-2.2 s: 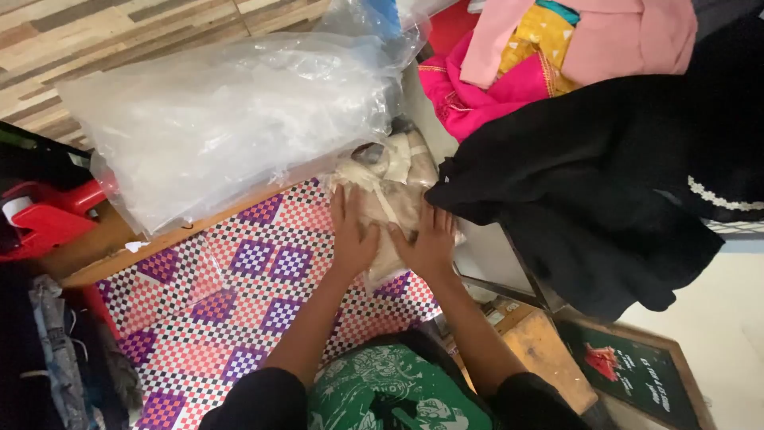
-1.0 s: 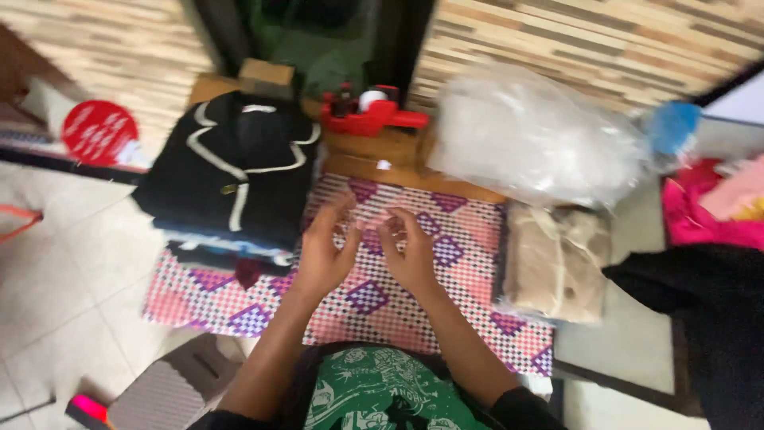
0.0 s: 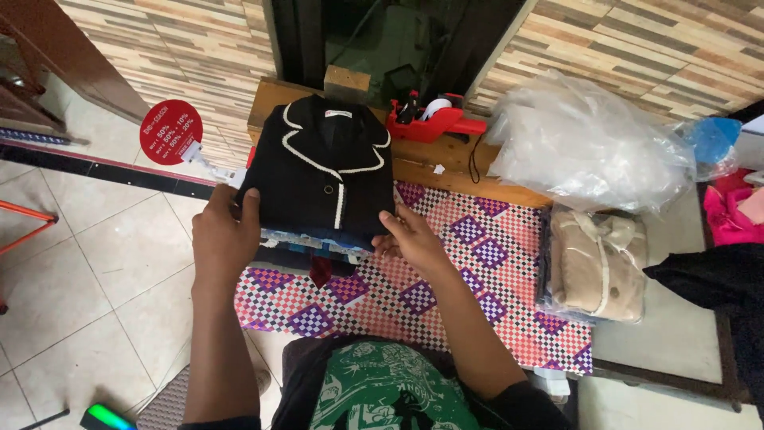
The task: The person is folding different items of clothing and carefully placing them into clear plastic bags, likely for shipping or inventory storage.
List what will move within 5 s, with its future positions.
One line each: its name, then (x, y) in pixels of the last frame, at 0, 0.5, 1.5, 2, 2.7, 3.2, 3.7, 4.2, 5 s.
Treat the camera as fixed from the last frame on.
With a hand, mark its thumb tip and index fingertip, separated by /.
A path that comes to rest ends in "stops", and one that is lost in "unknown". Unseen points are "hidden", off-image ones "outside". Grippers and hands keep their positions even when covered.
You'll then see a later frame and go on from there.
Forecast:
black cardigan with white trim: (322, 167) (327, 199) (410, 272) (460, 240) (441, 257) (445, 259) (440, 255) (438, 252) (446, 245)
left hand: (251, 188)/(245, 198) (268, 269)/(250, 241) (396, 311)/(378, 278) (456, 270)/(447, 237) (426, 261)/(401, 256) (437, 244)/(400, 236) (417, 231)/(408, 223) (409, 258)/(397, 256) (448, 267)/(448, 248)
right hand: (379, 210)/(377, 220) (399, 230)/(395, 240) (460, 303)/(455, 281) (508, 279)/(513, 258) (490, 265)/(492, 263) (497, 246)/(501, 248) (492, 243)/(497, 239) (489, 269)/(493, 266) (462, 267)/(469, 246)

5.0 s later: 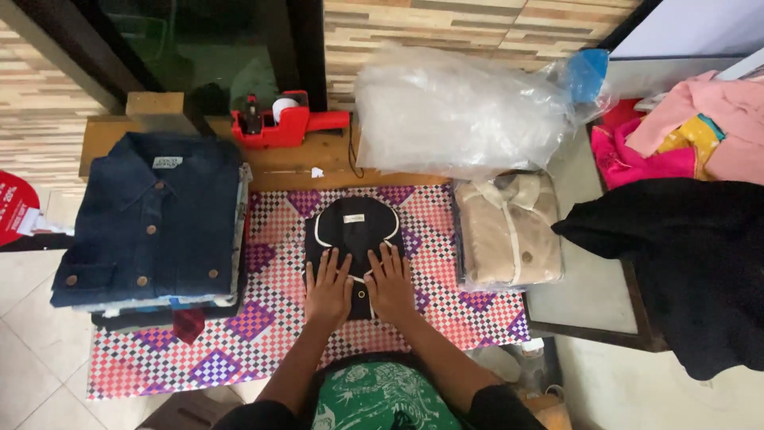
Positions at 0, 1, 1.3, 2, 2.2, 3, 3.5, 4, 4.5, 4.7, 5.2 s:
clear plastic bag: hidden hidden (460, 122) (457, 143) (461, 118) (449, 91) (448, 92) (455, 102) (451, 112) (451, 116) (452, 155)
left hand: (351, 278)/(350, 256) (433, 83)/(431, 98) (437, 157)/(444, 170) (395, 187)/(394, 183) (386, 130)/(359, 135) (373, 105)/(355, 86) (392, 113)/(385, 83) (396, 105)/(384, 73) (399, 126)/(399, 101) (388, 123)/(391, 95) (405, 197)/(367, 169)
right hand: (365, 275)/(369, 250) (473, 127)/(462, 118) (512, 138)/(478, 119) (473, 197)/(487, 173) (483, 160)/(527, 154) (444, 113)/(455, 100) (444, 118)/(438, 110) (489, 136)/(508, 118) (422, 148)/(437, 143) (444, 163)/(453, 163) (410, 232)/(424, 207)

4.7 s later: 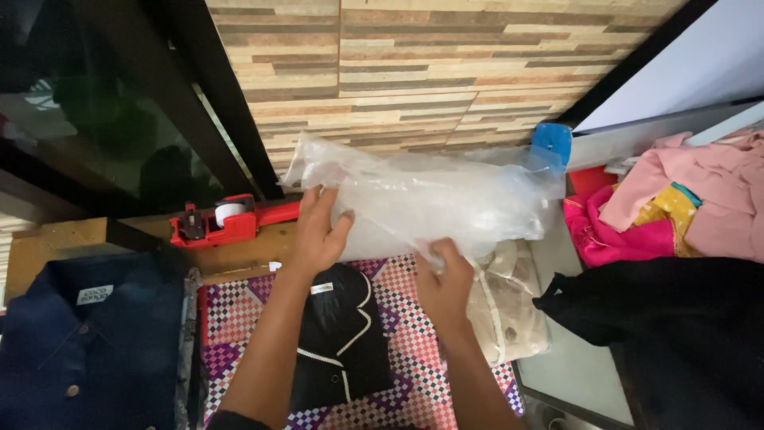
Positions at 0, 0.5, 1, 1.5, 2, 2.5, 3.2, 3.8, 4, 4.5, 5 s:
black cardigan with white trim: (340, 337) (340, 337) (340, 337) (340, 337) (340, 337) (340, 337) (340, 337) (340, 337) (340, 337) (326, 340) (389, 341)
clear plastic bag: (412, 203) (420, 254) (372, 352) (335, 359) (326, 379) (324, 382) (327, 410) outside outside (287, 421) (287, 375)
left hand: (345, 214)/(345, 183) (368, 302)/(324, 274) (294, 369)/(301, 350) (267, 403)/(250, 372) (257, 399)/(250, 367) (329, 416)/(313, 380) (345, 418)/(322, 385) outside/(277, 395) outside/(261, 422) outside (246, 402)/(239, 393)
right hand: (410, 254)/(419, 255) (378, 338)/(391, 308) (453, 326)/(446, 319) (394, 413)/(396, 405) (402, 372)/(417, 343) (393, 384)/(398, 372) (381, 409)/(389, 370) outside outside/(333, 420) (349, 329)/(371, 308) (409, 353)/(430, 346)

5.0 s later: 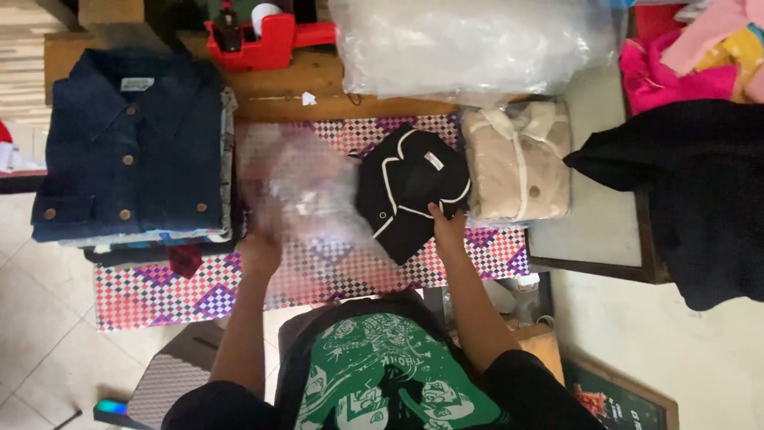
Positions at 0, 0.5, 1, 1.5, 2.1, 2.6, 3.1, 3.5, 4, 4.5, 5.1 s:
black cardigan with white trim: (412, 191) (407, 198) (406, 198) (386, 206) (391, 202) (389, 207) (399, 213) (405, 217) (397, 222) (393, 221) (387, 222)
clear plastic bag: (313, 215) (297, 221) stops
left hand: (274, 238)/(267, 231) (392, 252)/(396, 218) (375, 236)/(366, 213) (361, 215)/(341, 212) (349, 212)/(321, 196) (352, 220)/(334, 201) (389, 214)/(371, 202) (393, 196)/(395, 199) (401, 217)/(376, 174) (367, 200)/(371, 182) (373, 218)/(375, 194)
right hand: (429, 204)/(448, 205) (405, 223)/(423, 216) (426, 197)/(435, 199) (406, 238)/(412, 209) (419, 185)/(450, 164) (418, 198)/(432, 181) (420, 216)/(429, 201) (386, 237)/(407, 202) (397, 231)/(412, 210) (388, 230)/(399, 221) (375, 236)/(395, 211)

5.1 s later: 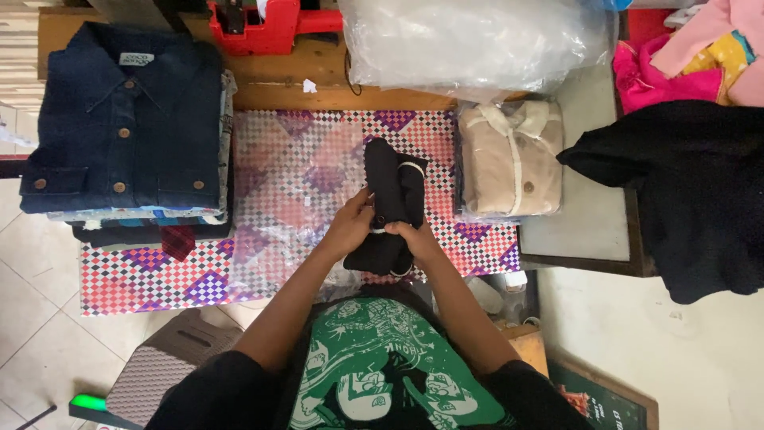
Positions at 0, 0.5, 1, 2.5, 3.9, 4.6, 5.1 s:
black cardigan with white trim: (389, 209) (396, 213) (415, 208) (464, 205) (368, 220) (356, 223) (353, 214)
clear plastic bag: (296, 205) (296, 205) (326, 186) (332, 192) (340, 181) (339, 190) (338, 183)
left hand: (376, 205)/(378, 183) (371, 210)/(381, 202) (360, 221)/(342, 194) (349, 201)/(347, 202) (320, 213)/(313, 209) (341, 236)/(294, 209) (335, 226)/(296, 206)
right hand: (377, 223)/(395, 202) (383, 225)/(404, 204) (407, 215)/(426, 206) (454, 230)/(469, 209) (355, 225)/(370, 210) (401, 206)/(396, 200) (375, 244)/(402, 200)

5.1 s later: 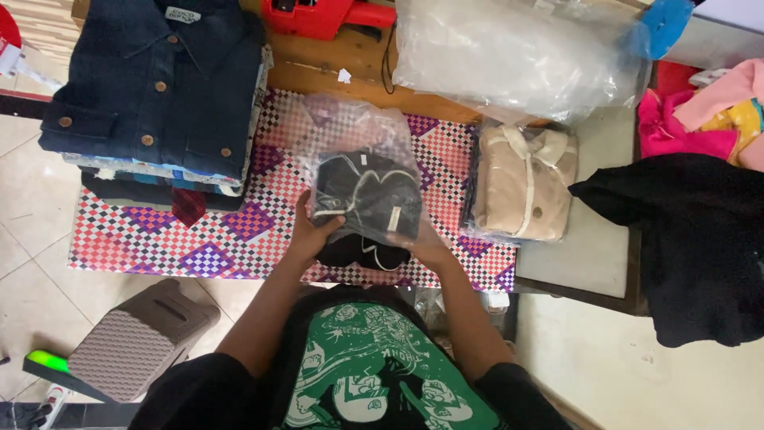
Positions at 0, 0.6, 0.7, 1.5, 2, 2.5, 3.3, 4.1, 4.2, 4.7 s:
black cardigan with white trim: (365, 207) (374, 202) (371, 206) (374, 204) (394, 194) (383, 187) (383, 189) (406, 185) (405, 192) (403, 149)
clear plastic bag: (358, 173) (364, 171) (361, 171) (359, 175) (354, 183) (347, 204) (368, 218) (391, 216) (391, 221) (404, 146)
left hand: (347, 215)/(310, 188) (337, 205)/(303, 190) (335, 212)/(297, 190) (352, 222)/(310, 199) (361, 221)/(362, 216) (368, 208)/(360, 205) (359, 164)/(334, 166) (354, 201)/(337, 133) (358, 212)/(350, 163) (356, 200)/(360, 151)
right hand: (382, 240)/(414, 201) (402, 225)/(420, 209) (402, 232)/(418, 215) (403, 225)/(416, 220) (443, 209)/(437, 213) (434, 203)/(452, 194) (422, 166)/(428, 181) (437, 229)/(477, 181) (441, 235)/(476, 185) (444, 211)/(452, 215)

